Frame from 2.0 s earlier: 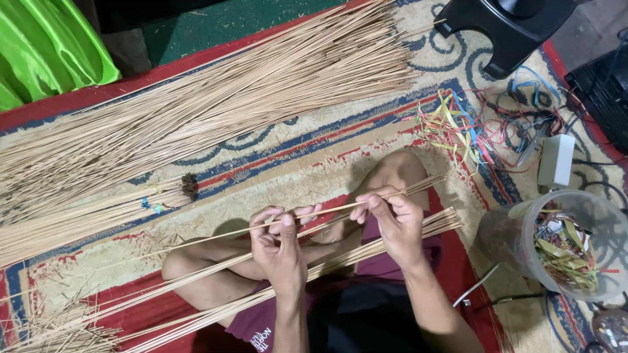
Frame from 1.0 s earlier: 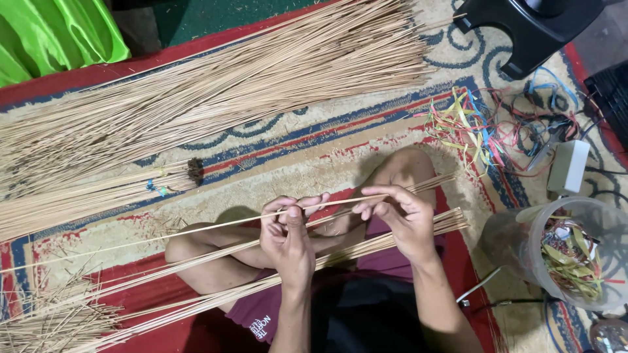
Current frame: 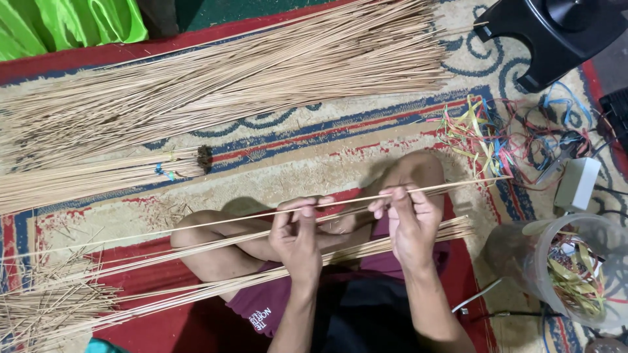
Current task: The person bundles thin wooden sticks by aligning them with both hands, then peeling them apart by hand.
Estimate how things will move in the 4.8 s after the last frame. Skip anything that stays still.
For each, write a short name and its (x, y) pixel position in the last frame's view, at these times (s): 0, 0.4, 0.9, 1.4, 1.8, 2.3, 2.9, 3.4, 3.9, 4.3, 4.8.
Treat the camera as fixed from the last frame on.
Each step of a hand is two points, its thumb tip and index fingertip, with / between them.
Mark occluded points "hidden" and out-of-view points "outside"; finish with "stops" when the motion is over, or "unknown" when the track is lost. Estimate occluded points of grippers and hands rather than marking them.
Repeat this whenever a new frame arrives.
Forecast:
single thin wooden stick: (255, 216) (265, 223) (272, 217) (282, 218) (245, 213) (258, 222) hidden hidden hidden hidden hidden
left hand: (309, 203)/(314, 202) (333, 205)/(340, 210) (331, 204)/(337, 209) (339, 207)/(345, 209) (312, 197)/(309, 195) (279, 214)/(297, 230) (325, 228)/(324, 214) (323, 220)/(321, 217) stops
right hand: (398, 189)/(385, 194) (380, 195)/(380, 197) (357, 208)/(356, 208) (372, 204)/(365, 203) (414, 179)/(406, 180) (455, 181)/(471, 173) (437, 187)/(453, 179) (399, 204)/(396, 191) (391, 206)/(388, 201) stops

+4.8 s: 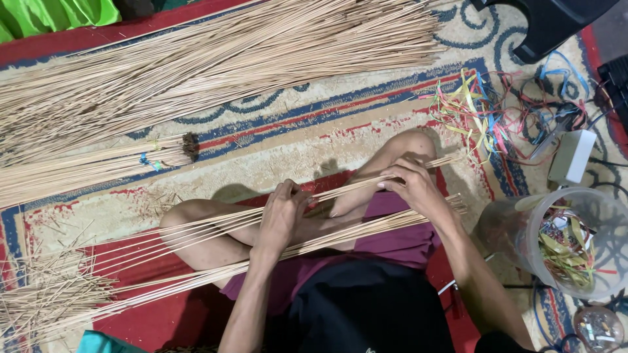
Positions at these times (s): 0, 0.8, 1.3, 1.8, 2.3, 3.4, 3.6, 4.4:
small loose bunch of thin wooden sticks: (241, 220) (241, 222) (241, 224) (242, 226) (225, 226) stops
single thin wooden stick: hidden hidden hidden hidden hidden (371, 99) (399, 99) (490, 109)
left hand: (309, 203)/(309, 201) (310, 201)/(309, 198) (310, 201)/(309, 199) (318, 212)/(311, 207) (299, 169)/(299, 167) (229, 109)/(242, 112) (260, 123)/(275, 123) (251, 154)/(272, 158)
right hand: (380, 187)/(380, 179) (383, 179)/(378, 175) (382, 179)/(377, 174) (376, 201)/(372, 179) (369, 146)/(365, 137) (457, 67)/(444, 75) (417, 77)/(406, 95) (427, 113)/(413, 117)

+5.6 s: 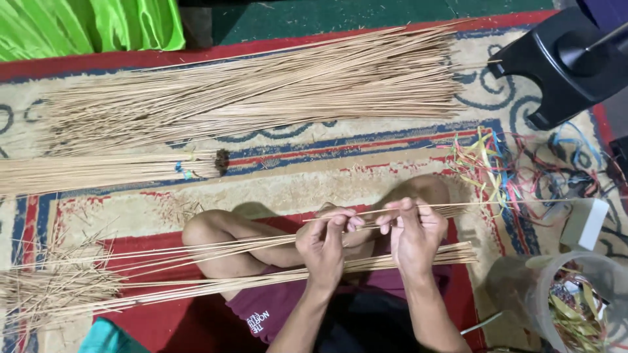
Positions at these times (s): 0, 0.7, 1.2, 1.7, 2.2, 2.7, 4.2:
single thin wooden stick: (461, 204) (452, 210) (452, 204) (431, 215) (410, 213) (396, 215) (361, 224)
left hand: (344, 211)/(356, 214) (331, 216)/(342, 218) (335, 216)/(347, 221) (330, 212)/(344, 216) (329, 214)/(344, 216) (304, 214)/(320, 219) (323, 222)/(340, 225)
right hand: (405, 200)/(395, 208) (384, 212)/(374, 213) (380, 205)/(368, 218) (369, 213)/(358, 206) (367, 212)/(357, 210) (365, 214)/(360, 214) (364, 218)/(363, 223)

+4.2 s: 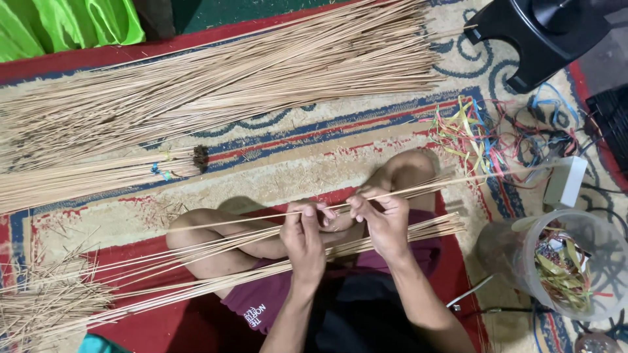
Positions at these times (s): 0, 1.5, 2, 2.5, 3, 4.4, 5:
single thin wooden stick: (348, 204) (312, 214) (313, 215) (319, 214) (312, 212) (292, 222) (291, 221)
left hand: (309, 205)/(327, 207) (307, 210)/(315, 211) (312, 213)/(320, 214) (322, 212)/(325, 207) (300, 209)/(308, 210) (323, 214)/(329, 214) (316, 214)/(323, 214)
right hand: (351, 198)/(350, 203) (337, 212)/(334, 214) (338, 206)/(329, 214) (351, 202)/(340, 207) (363, 210)/(350, 198) (346, 213)/(340, 220) (350, 216)/(345, 215)

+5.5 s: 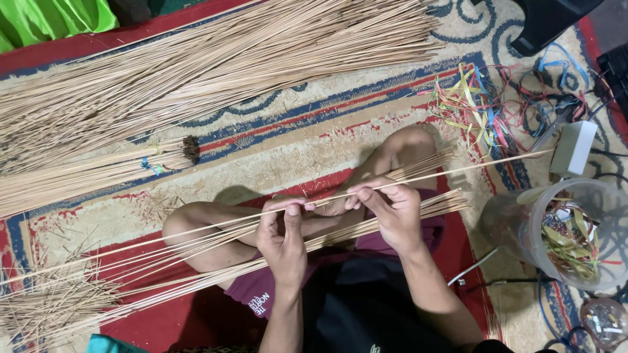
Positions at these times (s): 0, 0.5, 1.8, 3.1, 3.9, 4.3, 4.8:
single thin wooden stick: (278, 211) (266, 215) (224, 218) (210, 249) (228, 255) (219, 249) (200, 248)
left hand: (293, 204)/(304, 204) (307, 202)/(312, 202) (295, 198)/(307, 199) (282, 206)/(295, 204) (307, 201)/(320, 196) (301, 197)/(313, 191) (303, 201)/(318, 200)
right hand: (353, 190)/(344, 193) (356, 190)/(347, 194) (344, 202)/(337, 204) (367, 194)/(356, 189) (352, 180)/(340, 185) (328, 211)/(328, 222) (337, 190)/(334, 191)

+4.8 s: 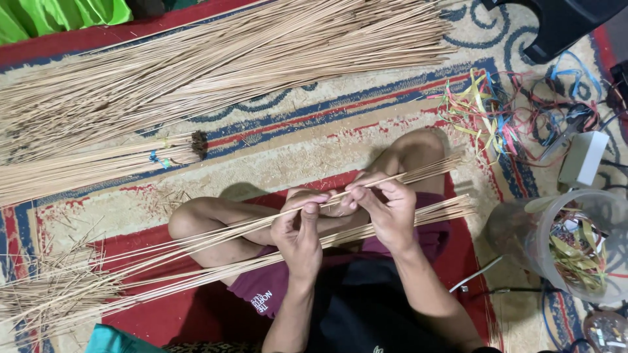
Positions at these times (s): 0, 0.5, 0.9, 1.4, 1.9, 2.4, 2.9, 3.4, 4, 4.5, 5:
single thin wooden stick: (211, 240) (208, 238) (211, 237) (219, 257) (202, 230) (206, 251) (207, 261) (202, 241) (198, 215) (197, 219) (212, 205)
left hand: (315, 198)/(329, 198) (311, 198)/(327, 198) (306, 202)/(319, 199) (326, 208)/(339, 208) (310, 202)/(316, 202) (315, 209)/(320, 210) (326, 208)/(330, 209) (319, 203)/(322, 203) (314, 196)/(312, 189) (331, 191)/(330, 191) (325, 197)/(342, 207)
right hand: (349, 189)/(344, 190) (342, 195)/(342, 201) (350, 205)/(350, 181) (377, 177)/(356, 197) (348, 207)/(345, 206) (378, 194)/(360, 199) (369, 193)/(355, 206) (370, 206)/(365, 182) (350, 205)/(355, 193) (352, 197)/(354, 177) (370, 177)/(366, 175)

